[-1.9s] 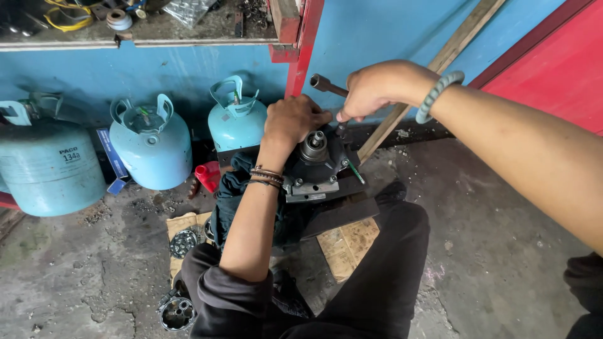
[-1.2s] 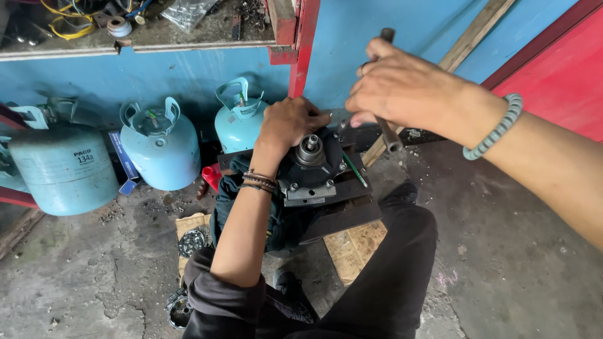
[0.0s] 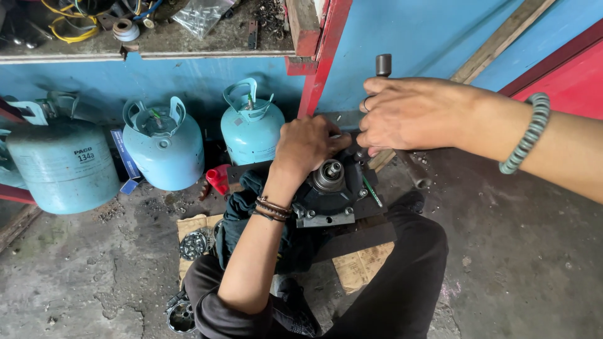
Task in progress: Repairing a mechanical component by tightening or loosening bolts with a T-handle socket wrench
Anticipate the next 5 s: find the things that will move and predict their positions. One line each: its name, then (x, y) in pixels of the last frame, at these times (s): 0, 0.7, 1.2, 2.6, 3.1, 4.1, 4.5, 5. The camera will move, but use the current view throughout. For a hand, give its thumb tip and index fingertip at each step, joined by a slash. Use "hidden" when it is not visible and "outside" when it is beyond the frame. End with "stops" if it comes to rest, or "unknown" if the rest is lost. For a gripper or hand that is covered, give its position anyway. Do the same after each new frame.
T-handle socket wrench: (394, 127) (390, 126) (402, 111) (400, 131) (385, 133) (395, 119) (388, 120) (442, 147)
left hand: (339, 140)/(337, 138) (336, 142)/(335, 137) (336, 139)/(336, 134) (331, 148)/(336, 141) (333, 144)/(337, 139) (335, 143)/(336, 140) (335, 139)/(337, 135) (353, 129)/(330, 136)
right hand: (372, 157)/(386, 137) (370, 145)/(378, 133) (376, 134)/(387, 120) (383, 160)/(387, 141) (378, 155)/(368, 142) (359, 138)/(384, 135) (359, 136)/(385, 151) (403, 175)/(419, 174)

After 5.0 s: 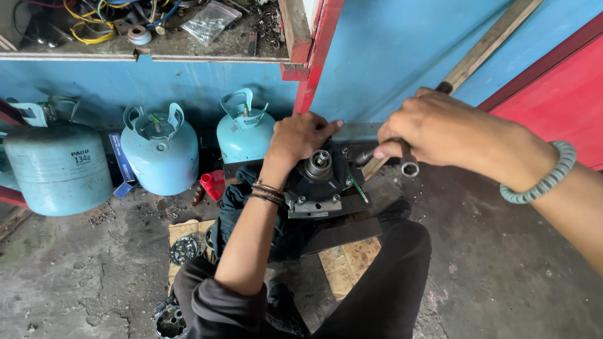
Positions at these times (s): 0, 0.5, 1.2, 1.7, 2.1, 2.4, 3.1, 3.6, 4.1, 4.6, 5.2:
T-handle socket wrench: (413, 132) (403, 159) (374, 163) (376, 141) (381, 155) (396, 149) (389, 164) (384, 163) (385, 161) (383, 161) (386, 158)
left hand: (341, 125)/(321, 134) (345, 192)/(329, 146) (349, 200)/(350, 189) (350, 199)/(352, 189) (351, 199)/(353, 187) (343, 213)/(337, 188) (342, 207)/(337, 141) (333, 199)/(335, 143) (332, 198)/(332, 150) (339, 187)/(335, 146) (337, 190)/(335, 145)
right hand: (381, 157)/(396, 157) (377, 183)/(389, 171) (368, 177)/(374, 167) (360, 166)/(366, 157) (370, 176)/(377, 168) (383, 167)/(394, 160) (380, 181)/(370, 170) (376, 180)/(364, 172) (365, 180)/(382, 171) (354, 173)/(379, 176) (362, 183)/(390, 168)

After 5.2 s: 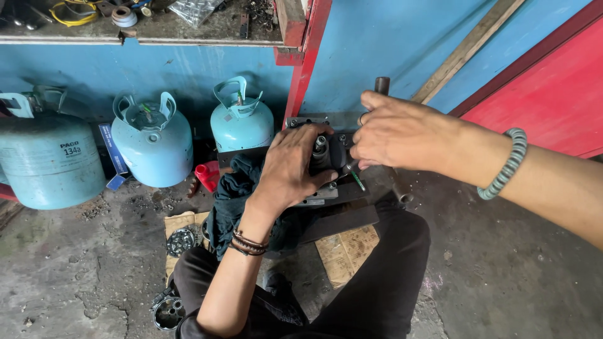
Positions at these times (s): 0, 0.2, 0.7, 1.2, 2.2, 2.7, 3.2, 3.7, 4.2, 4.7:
T-handle socket wrench: (383, 146) (379, 148) (380, 146) (404, 142) (385, 153) (389, 151) (385, 149) (399, 143) (395, 153) (389, 157)
right hand: (358, 172)/(387, 156) (351, 170)/(382, 153) (358, 166)/(372, 160) (371, 153)/(403, 156) (377, 167)/(363, 157) (355, 167)/(382, 155) (352, 156)/(382, 171) (370, 165)/(369, 152) (370, 174)/(382, 156) (354, 167)/(392, 165)

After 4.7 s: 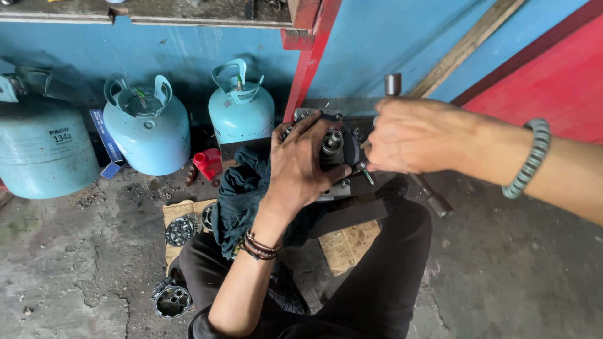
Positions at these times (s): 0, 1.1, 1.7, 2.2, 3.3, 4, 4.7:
T-handle socket wrench: (405, 151) (448, 139) (394, 163) (382, 155) (378, 162) (387, 153) (392, 156)
left hand: (347, 174)/(338, 131) (344, 173)/(338, 127) (336, 175)/(340, 124) (341, 173)/(342, 123) (358, 183)/(356, 169) (361, 183)/(361, 164) (363, 180)/(363, 171)
right hand: (368, 160)/(408, 158) (406, 160)/(413, 151) (379, 168)/(383, 165) (361, 164)/(377, 164) (385, 128)/(347, 115) (371, 165)/(391, 187) (394, 181)/(382, 147)

